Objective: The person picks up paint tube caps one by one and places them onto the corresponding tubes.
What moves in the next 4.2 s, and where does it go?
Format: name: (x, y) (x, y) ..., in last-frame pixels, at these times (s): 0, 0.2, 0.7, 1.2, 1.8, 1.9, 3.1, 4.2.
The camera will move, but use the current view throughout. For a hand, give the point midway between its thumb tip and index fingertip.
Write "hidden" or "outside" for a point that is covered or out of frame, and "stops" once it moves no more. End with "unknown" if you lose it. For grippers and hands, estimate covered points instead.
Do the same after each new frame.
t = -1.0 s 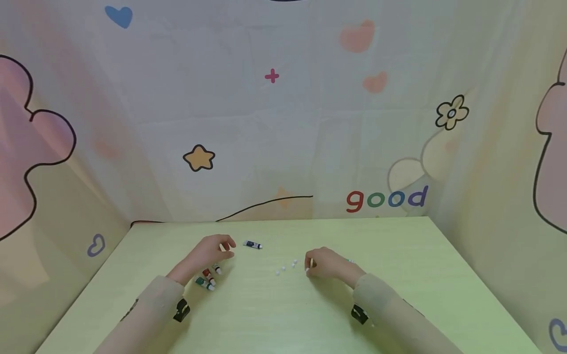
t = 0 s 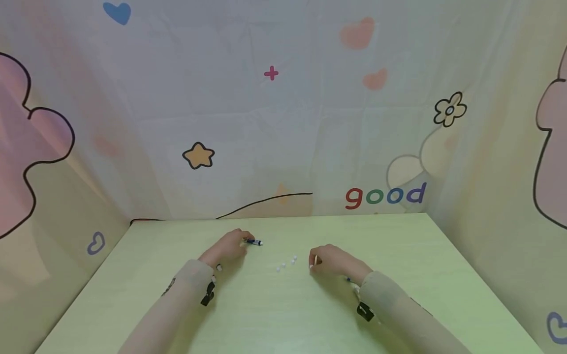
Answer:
dark blue paint tube: (254, 242) (255, 242) (255, 250) (255, 250) (254, 250) (255, 249) (253, 215) (267, 225)
small white cap: (311, 267) (311, 268) (309, 270) (309, 269) (311, 269) (311, 268) (307, 227) (291, 218)
left hand: (255, 240) (257, 240) (258, 245) (257, 248) (257, 247) (257, 246) (257, 216) (270, 228)
right hand: (313, 263) (313, 263) (311, 264) (311, 264) (312, 263) (313, 263) (308, 227) (294, 218)

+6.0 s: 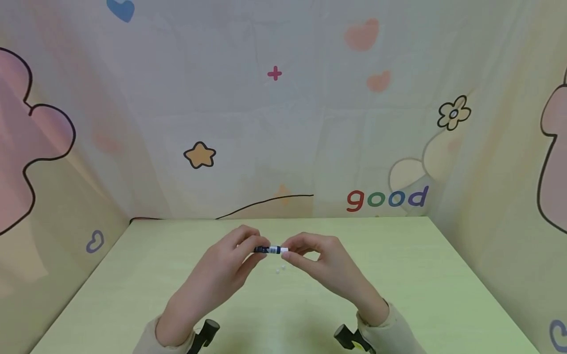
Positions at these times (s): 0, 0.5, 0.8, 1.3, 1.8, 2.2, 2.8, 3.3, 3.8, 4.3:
left hand: (271, 248) (272, 248) (275, 250) (275, 255) stops

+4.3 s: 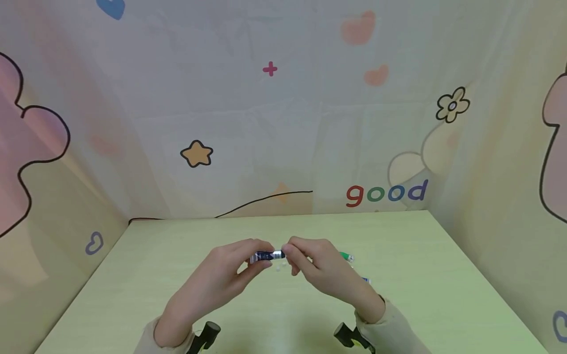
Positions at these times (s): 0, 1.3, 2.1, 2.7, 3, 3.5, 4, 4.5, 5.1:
dark blue paint tube: (268, 256) (267, 252) (210, 253) (195, 264) (186, 269) (190, 288) (190, 295) (193, 294) (196, 292)
small white cap: hidden hidden (227, 252) (212, 264) (202, 270) (203, 290) (203, 294) (205, 292) (205, 287)
left hand: (277, 256) (276, 253) (220, 251) (206, 262) (199, 266) (201, 285) (200, 292) stops
right hand: (291, 253) (288, 251) (327, 240) (349, 235) (349, 234) (355, 235) (354, 245) (346, 252) (344, 253)

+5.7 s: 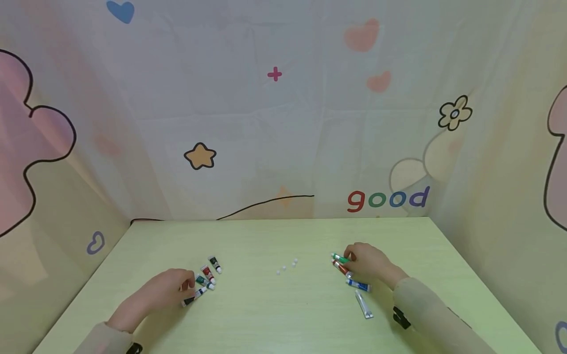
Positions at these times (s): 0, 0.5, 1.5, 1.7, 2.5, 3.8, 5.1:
light green paint tube: (341, 259) (343, 255) (361, 244) (366, 243) (378, 229) (356, 220) (310, 253)
small white cap: (278, 271) (278, 271) (278, 271) (279, 271) hidden (269, 217) (293, 250)
left hand: (205, 285) (227, 266) (281, 264) (283, 265) (276, 252) (275, 217) (297, 246)
right hand: (344, 258) (345, 257) (360, 248) (365, 246) (376, 233) (357, 225) (316, 255)

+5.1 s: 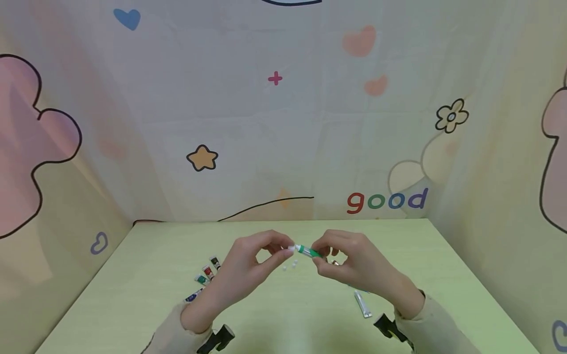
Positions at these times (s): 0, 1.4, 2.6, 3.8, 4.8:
light green paint tube: (308, 252) (306, 258) (302, 265) (292, 263) (287, 255)
small white cap: (291, 249) (290, 253) hidden (279, 259) (267, 253)
left hand: (296, 246) (296, 250) (289, 258) (286, 257) (276, 249)
right hand: (315, 254) (311, 258) (307, 261) (297, 259) (298, 254)

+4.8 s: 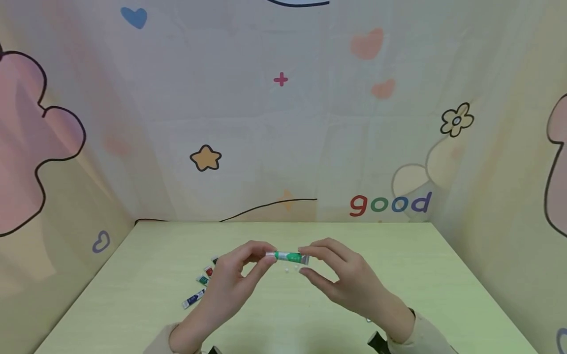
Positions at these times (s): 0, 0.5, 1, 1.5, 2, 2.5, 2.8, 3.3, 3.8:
light green paint tube: (291, 258) (292, 260) (292, 267) (292, 268) (289, 272) (288, 274) (287, 274) (284, 272) (282, 271)
small white cap: (271, 255) (273, 257) (274, 267) (271, 267) (270, 271) (269, 272) (268, 272) (265, 272) (262, 270)
left hand: (280, 251) (281, 253) (282, 263) (280, 263) (279, 268) (277, 270) (276, 268) (274, 270) (271, 266)
right hand: (303, 257) (304, 260) (304, 263) (300, 268) (300, 271) (298, 275) (304, 274) (300, 268) (299, 268)

